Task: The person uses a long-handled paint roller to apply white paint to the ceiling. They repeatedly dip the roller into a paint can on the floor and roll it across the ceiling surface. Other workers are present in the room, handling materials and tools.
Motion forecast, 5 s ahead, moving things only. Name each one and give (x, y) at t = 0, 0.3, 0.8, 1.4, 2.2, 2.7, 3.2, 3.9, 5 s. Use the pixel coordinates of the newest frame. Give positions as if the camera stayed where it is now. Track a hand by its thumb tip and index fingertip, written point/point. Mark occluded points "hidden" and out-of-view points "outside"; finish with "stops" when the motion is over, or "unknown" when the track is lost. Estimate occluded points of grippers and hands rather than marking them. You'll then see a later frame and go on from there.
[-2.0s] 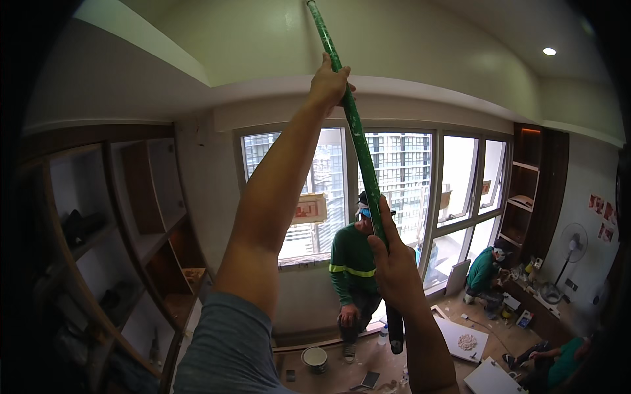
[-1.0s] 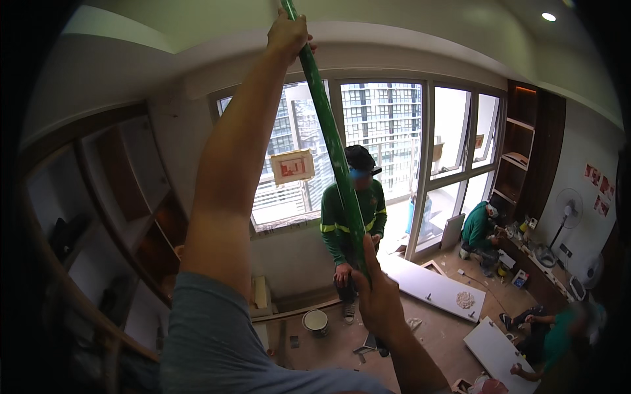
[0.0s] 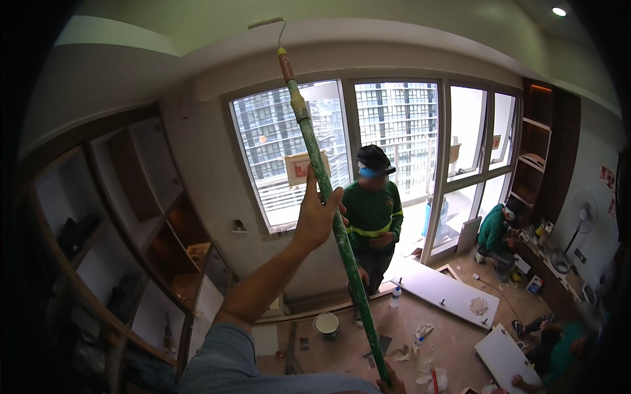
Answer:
paint roller with long green pole: (333, 212) (318, 169) (303, 75) (311, 86) (351, 199) (356, 124) (386, 83) (378, 111) (395, 132)
left hand: (340, 192)/(310, 165) (320, 130)/(299, 112) (298, 17)/(273, 9) (298, 26)/(280, 23) (353, 173)/(324, 150) (348, 66)/(319, 50) (375, 21)/(337, 8) (357, 50)/(335, 43) (376, 67)/(352, 53)
right hand: (377, 383)/(384, 369) (366, 357)/(374, 337) (336, 241)/(352, 190) (364, 305)/(379, 269) (387, 383)/(391, 370) (386, 319)/(401, 288) (412, 205)/(428, 154) (434, 355)/(447, 329) (425, 345)/(438, 315)

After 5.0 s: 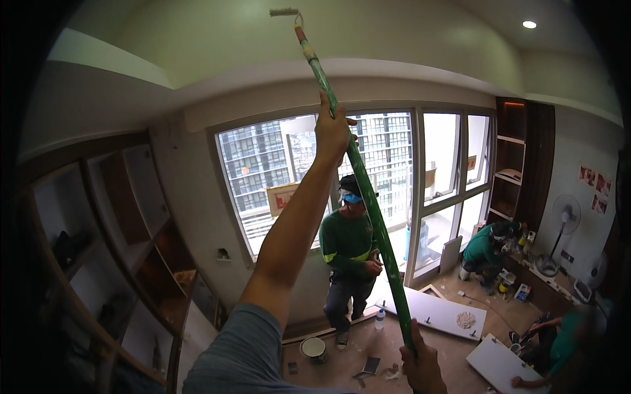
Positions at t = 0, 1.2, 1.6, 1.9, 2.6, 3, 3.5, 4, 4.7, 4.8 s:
paint roller with long green pole: (356, 163) (372, 99) (373, 112) (365, 147) (365, 269) (391, 354) (385, 381) outside stops
left hand: (340, 107)/(320, 94) (356, 48)/(333, 39) (355, 59)/(330, 50) (344, 87)/(329, 84) (374, 251)/(358, 238) (342, 387)/(368, 371) outside/(349, 388) outside/(384, 388) outside/(392, 393) (377, 393)/(375, 391)
right hand: (403, 350)/(412, 322) (410, 204)/(417, 162) (419, 270)/(432, 232) (428, 345)/(436, 321) outside/(415, 386) outside/(401, 393) outside outside outside outside

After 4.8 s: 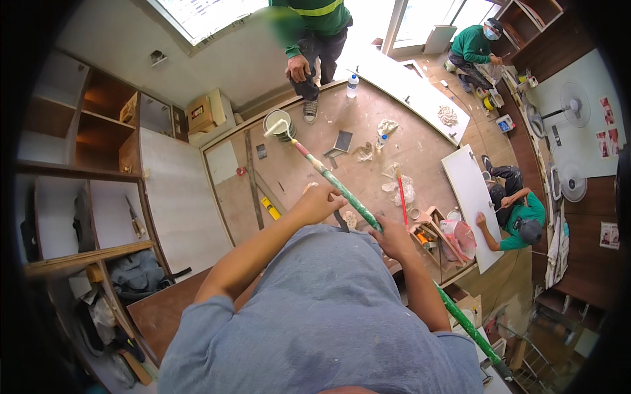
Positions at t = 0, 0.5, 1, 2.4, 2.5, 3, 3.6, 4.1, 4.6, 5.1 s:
paint roller with long green pole: (369, 218) (361, 203) (328, 174) (323, 161) (324, 161) (322, 161) (355, 169) (398, 189) (403, 167) (413, 71)
left hand: (347, 204)/(344, 197) (340, 167)/(340, 175) (270, 192)/(271, 192) (252, 207)/(254, 208) (255, 200)/(257, 202) (257, 199)/(259, 200) (276, 205)/(277, 206) (318, 144)/(318, 151) (364, 106)/(360, 104) (514, 74)/(485, 30)
right hand: (372, 232)/(376, 218) (388, 250)/(391, 236) (334, 186)/(338, 175) (323, 169)/(327, 159) (324, 170)/(328, 160) (324, 169)/(328, 159) (362, 181)/(362, 174) (418, 205)/(410, 199) (425, 214)/(422, 208) (432, 200)/(428, 190)

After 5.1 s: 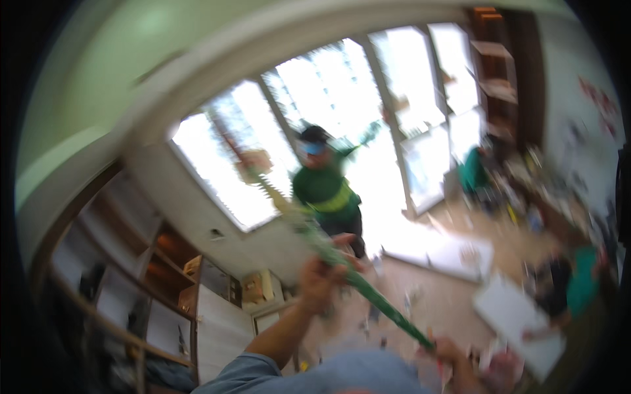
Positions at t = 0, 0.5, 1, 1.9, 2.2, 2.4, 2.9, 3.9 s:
paint roller with long green pole: (340, 266) (288, 141) (269, 135) (244, 74) (242, 64) (242, 63) (252, 98) (275, 159)
left hand: (338, 258)/(340, 230) (250, 96)/(264, 91) (246, 89)/(256, 88) (233, 32)/(215, 28) (228, 21)/(212, 18) (226, 19)/(206, 16) (234, 46)/(229, 43) (252, 118)/(240, 108)
right hand: (415, 351)/(414, 343) (396, 338)/(397, 321) (380, 333)/(386, 310) (287, 167)/(291, 128) (277, 149)/(281, 109) (276, 148)/(281, 111) (352, 267)/(359, 231) (376, 327)/(379, 306)

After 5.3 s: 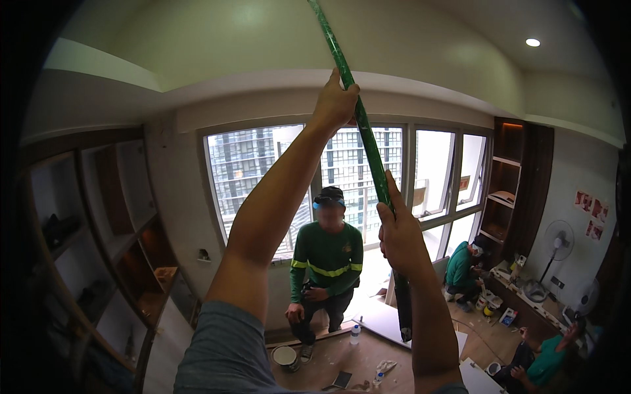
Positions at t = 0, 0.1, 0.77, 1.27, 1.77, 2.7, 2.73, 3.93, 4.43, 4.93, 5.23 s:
paint roller with long green pole: (366, 133) (363, 133) (342, 220) (353, 220) (383, 172) (398, 130) (398, 127) (386, 210) (387, 194) (419, 146) (420, 126)
left hand: (357, 85)/(336, 69) (357, 87)/(334, 70) (339, 170)/(327, 157) (349, 169)/(335, 156) (382, 122)/(355, 98) (391, 79)/(362, 64) (390, 77)/(362, 62) (380, 168)/(354, 147) (380, 148)/(354, 127) (411, 100)/(380, 82) (409, 73)/(379, 59)
right hand: (381, 209)/(388, 181) (382, 226)/(391, 196) outside/(389, 387) outside/(391, 382) (398, 267)/(407, 240) (415, 198)/(420, 173) (415, 195)/(420, 170) outside/(423, 379) (419, 367)/(427, 347) (436, 223)/(439, 198) (440, 189)/(442, 168)

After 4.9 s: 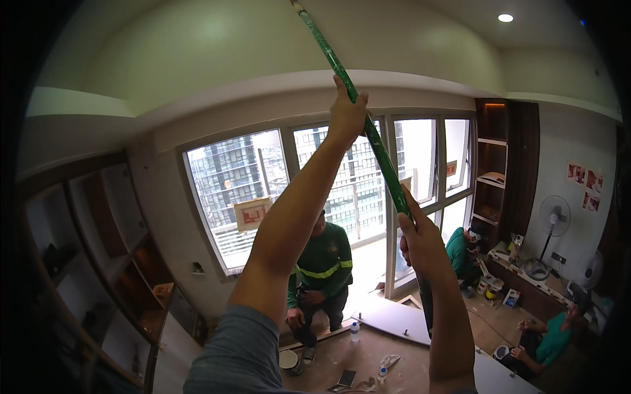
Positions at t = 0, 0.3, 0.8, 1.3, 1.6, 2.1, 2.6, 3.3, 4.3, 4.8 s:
paint roller with long green pole: (375, 140) (374, 118) (377, 127) (367, 179) (370, 217) (374, 291) (365, 326) (351, 328) (353, 365) outside
left hand: (364, 93)/(333, 79) (360, 65)/(330, 56) (354, 71)/(330, 62) (346, 127)/(331, 119) (352, 163)/(332, 154) (359, 236)/(353, 228) (359, 280)/(348, 261) (341, 281)/(333, 261) (344, 337)/(339, 328) (322, 376)/(322, 378)
right hand: (398, 219)/(403, 192) (398, 182)/(402, 159) (408, 207)/(410, 182) (431, 347)/(436, 323) (429, 372)/(431, 355) (466, 352)/(482, 339) (515, 355)/(532, 356) (510, 367)/(527, 368) outside outside

